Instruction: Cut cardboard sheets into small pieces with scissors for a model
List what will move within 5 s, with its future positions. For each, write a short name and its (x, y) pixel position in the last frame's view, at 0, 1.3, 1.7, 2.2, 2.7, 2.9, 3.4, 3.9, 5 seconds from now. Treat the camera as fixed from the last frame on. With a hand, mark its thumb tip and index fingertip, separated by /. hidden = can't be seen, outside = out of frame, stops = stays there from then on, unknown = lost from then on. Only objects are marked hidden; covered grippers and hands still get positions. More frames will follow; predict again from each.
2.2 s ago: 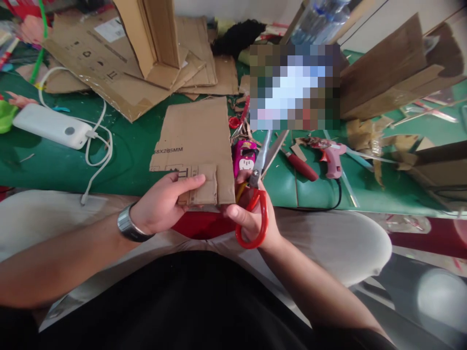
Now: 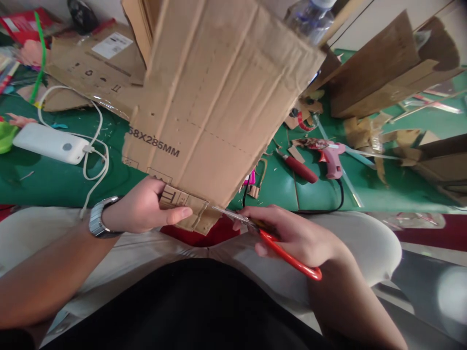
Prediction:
red-handled scissors: (264, 235) (240, 232) (237, 234) (236, 231) (234, 229) (232, 228) (231, 231) (228, 229) (213, 197)
large printed cardboard sheet: (215, 102) (210, 131) (211, 135) (211, 137) (212, 138) (212, 139) (215, 140) (215, 144) (196, 111)
small cardboard template piece: (182, 206) (180, 204) (180, 207) (182, 206) (182, 205) (181, 206) (183, 207) (182, 207) (171, 177)
left hand: (194, 207)/(198, 198) (188, 208)/(192, 197) (190, 210)/(196, 193) (191, 210)/(195, 196) (190, 209)/(188, 195) (189, 210)/(187, 194) (191, 212)/(187, 196) (191, 214)/(188, 197) (180, 184)/(178, 173)
right hand: (246, 249)/(244, 239) (225, 238)/(233, 241) (221, 242)/(233, 241) (219, 240)/(232, 238) (219, 236)/(230, 240) (219, 237)/(231, 242) (216, 242)/(229, 241) (213, 239)/(226, 241) (197, 203)/(219, 211)

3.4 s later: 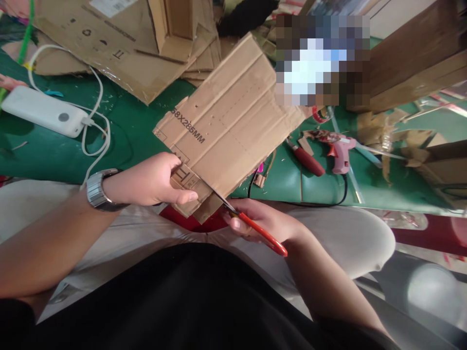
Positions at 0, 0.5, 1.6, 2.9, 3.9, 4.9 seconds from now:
red-handled scissors: (241, 216) (238, 214) (225, 180) (223, 158) (233, 160) (225, 165)
large printed cardboard sheet: (228, 121) (228, 126) (213, 84) (208, 62) (235, 53) (253, 45)
small cardboard template piece: (189, 191) (189, 190) (179, 158) (177, 142) (187, 137) (183, 129)
left hand: (198, 195)/(194, 180) (198, 198)/(194, 181) (189, 165)/(186, 154) (188, 146)/(190, 135) (184, 130)/(182, 104) (196, 144)/(184, 96)
right hand: (228, 225)/(236, 226) (224, 221)/(232, 226) (211, 184)/(229, 196) (212, 175)/(213, 164) (233, 168)/(214, 160) (223, 172)/(208, 159)

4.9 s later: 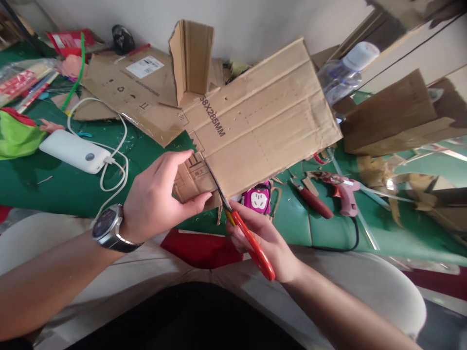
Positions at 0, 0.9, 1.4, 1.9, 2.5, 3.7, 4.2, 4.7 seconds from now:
red-handled scissors: (233, 216) (232, 217) (233, 217) (236, 218) (233, 216) (233, 219) (260, 203) (263, 201)
large printed cardboard sheet: (259, 122) (263, 118) (280, 106) (268, 118) (266, 117) hidden (242, 99) (256, 116)
small cardboard template piece: (195, 179) (194, 177) (194, 177) (193, 178) (189, 176) hidden (181, 173) (193, 181)
left hand: (205, 191)/(198, 154) (206, 191)/(198, 153) (197, 167)/(193, 170) (204, 174)/(208, 175) (205, 171)/(210, 165) unknown
right hand: (232, 227)/(216, 204) (227, 224)/(212, 203) (230, 232)/(218, 200) (236, 229)/(219, 208) (227, 224)/(214, 211) (226, 229)/(218, 215) (219, 206)/(249, 201) (219, 204)/(244, 202)

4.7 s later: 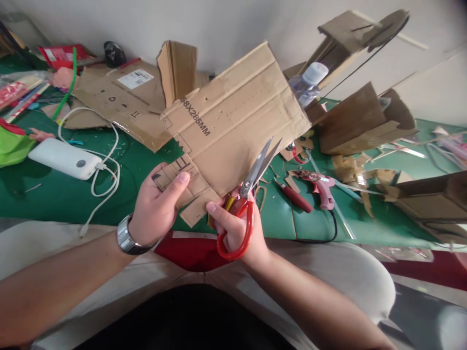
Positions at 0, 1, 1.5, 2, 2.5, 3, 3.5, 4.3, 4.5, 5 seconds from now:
red-handled scissors: (244, 195) (215, 228) (227, 220) (229, 225) (229, 224) (229, 222) (227, 221) (225, 238) (224, 232) (217, 228)
large printed cardboard sheet: (233, 122) (207, 106) (216, 95) (233, 103) (248, 111) (233, 141) (233, 160) (218, 162) stops
small cardboard template piece: (181, 180) (162, 164) (152, 153) (154, 162) (156, 170) (166, 179) hidden hidden hidden hidden
left hand: (188, 171)/(191, 172) (167, 151)/(175, 150) (163, 145)/(166, 142) unknown
right hand: (205, 200)/(229, 198) (185, 244)/(206, 227) (221, 226)/(205, 217) (226, 232)/(209, 222) (224, 232)/(213, 226) (228, 234)/(210, 221) (223, 225)/(210, 224) (226, 239)/(208, 245) (220, 233)/(207, 239) (211, 233)/(203, 231)

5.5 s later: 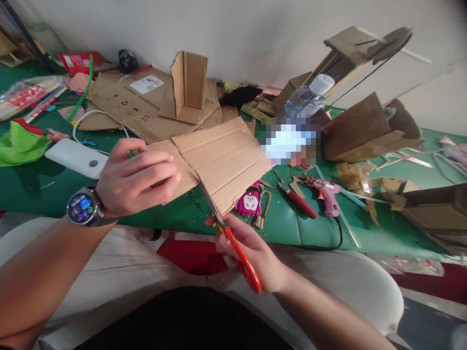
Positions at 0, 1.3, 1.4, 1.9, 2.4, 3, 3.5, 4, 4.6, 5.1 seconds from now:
red-handled scissors: (224, 227) (223, 224) (226, 223) (224, 222) (223, 221) (222, 220) (221, 220) (221, 218) stops
large printed cardboard sheet: (222, 162) (244, 151) (250, 146) (251, 155) (249, 149) (253, 148) (257, 148) (255, 149) (262, 149) (254, 153)
left hand: (172, 173)/(174, 181) (183, 169)/(189, 180) (189, 173)/(187, 186) (191, 176)/(192, 181) (188, 172)/(188, 183) (187, 173)/(189, 180) (186, 172)/(192, 176) (189, 175)/(191, 177) (193, 176)/(201, 168) (194, 179)/(199, 182)
right hand: (216, 232)/(207, 228) (213, 228)/(215, 226) (217, 228)/(212, 224) (218, 229)/(215, 219) (219, 227)/(209, 212) (217, 229)/(215, 226) (213, 229)/(207, 216) (214, 225)/(211, 227) (213, 222)/(203, 215) (211, 222)/(202, 210)

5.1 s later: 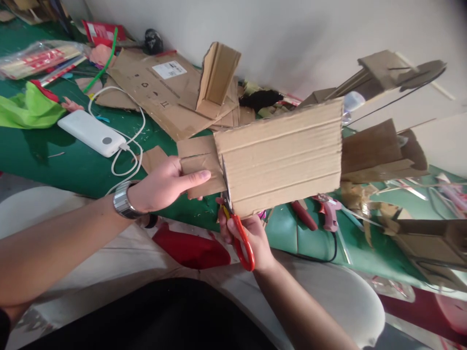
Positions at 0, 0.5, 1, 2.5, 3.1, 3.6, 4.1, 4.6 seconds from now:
red-handled scissors: (232, 213) (231, 213) (231, 216) (230, 213) (229, 215) (229, 214) (244, 210) (248, 221)
large printed cardboard sheet: (281, 157) (305, 150) (274, 156) (230, 161) (227, 159) (228, 158) (237, 164) (237, 164)
small plain cardboard cutout: (201, 165) (200, 164) (199, 167) (190, 163) (190, 167) (189, 165) (192, 166) (205, 170)
left hand: (215, 173)/(216, 177) (213, 170)/(212, 176) (212, 169)/(208, 178) (205, 163)/(205, 151) (200, 167)/(200, 164) (200, 162)/(198, 157) (206, 175)/(206, 173) (206, 173)/(210, 173)
right hand: (226, 218)/(213, 205) (218, 221)/(219, 219) (219, 224)/(222, 219) (226, 221)/(212, 213) (231, 225)/(213, 213) (225, 221)/(210, 206) (240, 220)/(227, 203) (247, 235)/(233, 213)

